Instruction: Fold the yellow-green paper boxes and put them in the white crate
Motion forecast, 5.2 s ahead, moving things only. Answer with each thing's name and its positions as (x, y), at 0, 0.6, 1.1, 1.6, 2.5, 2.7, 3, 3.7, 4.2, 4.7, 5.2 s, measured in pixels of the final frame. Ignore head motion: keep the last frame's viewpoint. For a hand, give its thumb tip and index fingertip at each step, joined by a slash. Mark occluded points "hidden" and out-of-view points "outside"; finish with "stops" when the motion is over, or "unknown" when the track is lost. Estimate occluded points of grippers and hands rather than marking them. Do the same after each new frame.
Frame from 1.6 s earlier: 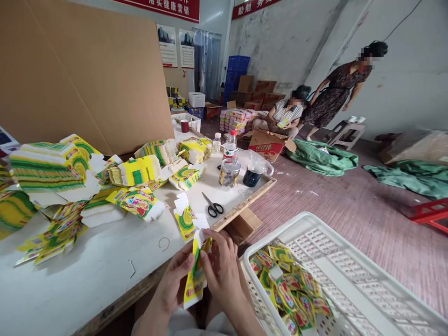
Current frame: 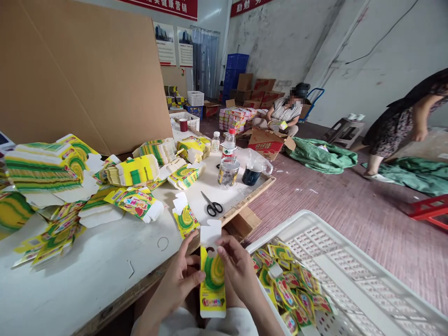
yellow-green paper box: (212, 277) (210, 274) (209, 274) (213, 274) (287, 300) stops
yellow-green paper box: (185, 217) (185, 217) (185, 217) (185, 217) (185, 217) (185, 216) (182, 213) (189, 245) (199, 258) stops
left hand: (207, 270)/(199, 235) (205, 265)/(205, 241) (206, 266)/(207, 240) (209, 266)/(209, 241) (188, 238)/(192, 233) (188, 240)/(194, 234) (187, 236)/(187, 229) (179, 242)/(192, 233) (198, 248)/(203, 243) (189, 249)/(195, 251) (198, 249)/(204, 245)
right hand: (218, 244)/(216, 243) (216, 257)/(212, 241) (216, 259)/(212, 242) (218, 246)/(217, 245) (223, 236)/(221, 235) (198, 225)/(197, 223) (197, 220)/(195, 221) (200, 244)/(200, 251) (204, 244)/(201, 233) (204, 247)/(199, 242) (213, 242)/(212, 232)

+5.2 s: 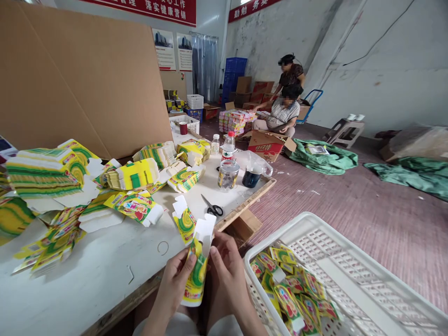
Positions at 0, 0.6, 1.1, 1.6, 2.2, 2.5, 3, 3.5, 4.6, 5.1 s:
yellow-green paper box: (197, 265) (204, 259) (207, 279) (212, 287) (205, 279) (206, 281) (208, 283) (209, 282) (220, 281) hidden
left hand: (198, 253)/(204, 249) (199, 254)/(189, 237) (201, 265)/(200, 245) (204, 269)/(203, 243) (201, 265)/(205, 245) (201, 265)/(203, 245) (203, 266)/(203, 245) (205, 264)/(205, 243) (211, 259)/(213, 246) (191, 241)/(192, 234)
right hand: (212, 247)/(212, 236) (212, 248)/(214, 243) (213, 252)/(207, 249) (224, 249)/(216, 242) (216, 260)/(211, 246) (213, 264)/(207, 246) (210, 261)/(204, 243) (211, 255)/(206, 246) (228, 254)/(225, 256) (227, 230)/(223, 233)

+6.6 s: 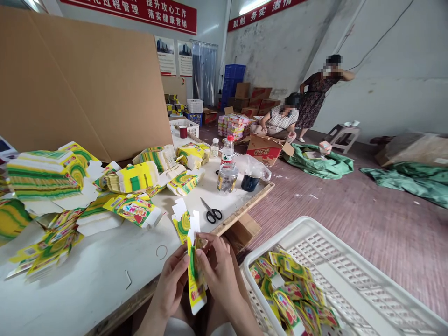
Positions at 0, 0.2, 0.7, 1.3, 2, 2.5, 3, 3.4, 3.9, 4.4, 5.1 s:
yellow-green paper box: (195, 267) (195, 269) (193, 264) (198, 261) (204, 264) (210, 280) stops
left hand: (190, 254)/(193, 243) (191, 255)/(196, 245) (191, 251)/(195, 241) (196, 256)/(196, 246) (196, 256)/(187, 232) (200, 268)/(198, 249) (199, 267)/(189, 233) (201, 266)/(200, 245) (201, 264)/(202, 243) stops
right hand: (201, 248)/(199, 238) (203, 248)/(200, 238) (203, 248)/(203, 234) (204, 246)/(200, 251) (207, 249)/(205, 235) (211, 245)/(209, 251) (214, 245)/(212, 228) (214, 252)/(207, 243) (209, 261)/(207, 242) (214, 257)/(208, 240) (213, 259)/(208, 241)

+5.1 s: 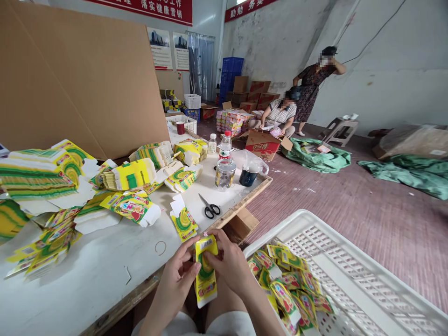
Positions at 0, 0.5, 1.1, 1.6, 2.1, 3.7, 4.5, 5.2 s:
yellow-green paper box: (206, 271) (209, 272) (262, 264) hidden hidden hidden hidden hidden
yellow-green paper box: (183, 219) (183, 219) (183, 219) (182, 216) (181, 215) (193, 260) (199, 266) (195, 254)
left hand: (201, 259)/(201, 236) (204, 259)/(203, 238) (192, 235)/(190, 224) (187, 237)/(190, 231) (188, 237)/(190, 231) unknown
right hand: (210, 254)/(205, 236) (211, 243)/(209, 240) (245, 233)/(246, 238) (193, 225)/(195, 221) (195, 224)/(193, 222) (203, 245)/(198, 244) (215, 238)/(214, 245) (201, 249)/(200, 238)

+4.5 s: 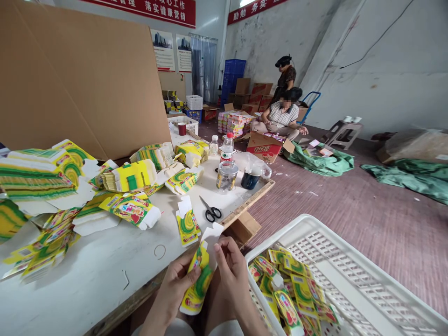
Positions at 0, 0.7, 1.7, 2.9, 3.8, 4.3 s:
yellow-green paper box: (199, 274) (195, 261) (200, 260) (201, 266) (208, 284) (204, 280)
left hand: (202, 266)/(206, 250) (197, 256)/(198, 248) (195, 256)/(200, 253) (193, 259)/(191, 236) (201, 267)/(201, 249) (200, 264)/(201, 245)
right hand: (216, 244)/(214, 251) (202, 255)/(200, 243) (203, 253)/(200, 252) (208, 253)/(208, 238) (219, 254)/(207, 250) (211, 260)/(204, 244)

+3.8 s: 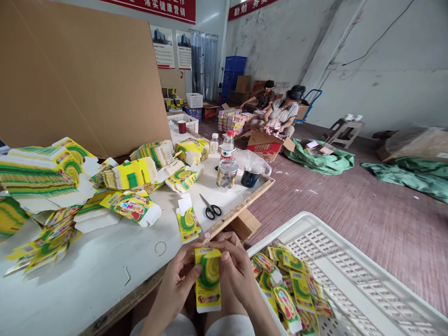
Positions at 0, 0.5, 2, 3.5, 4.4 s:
yellow-green paper box: (208, 279) (205, 275) (201, 277) (283, 268) hidden
left hand: (202, 263)/(201, 246) (200, 260)/(201, 241) (197, 259)/(199, 241) (188, 236)/(189, 229) (188, 239)/(192, 228)
right hand: (219, 250)/(207, 246) (212, 256)/(205, 241) (208, 249)/(202, 239) (275, 236)/(273, 236) (190, 221)/(197, 217)

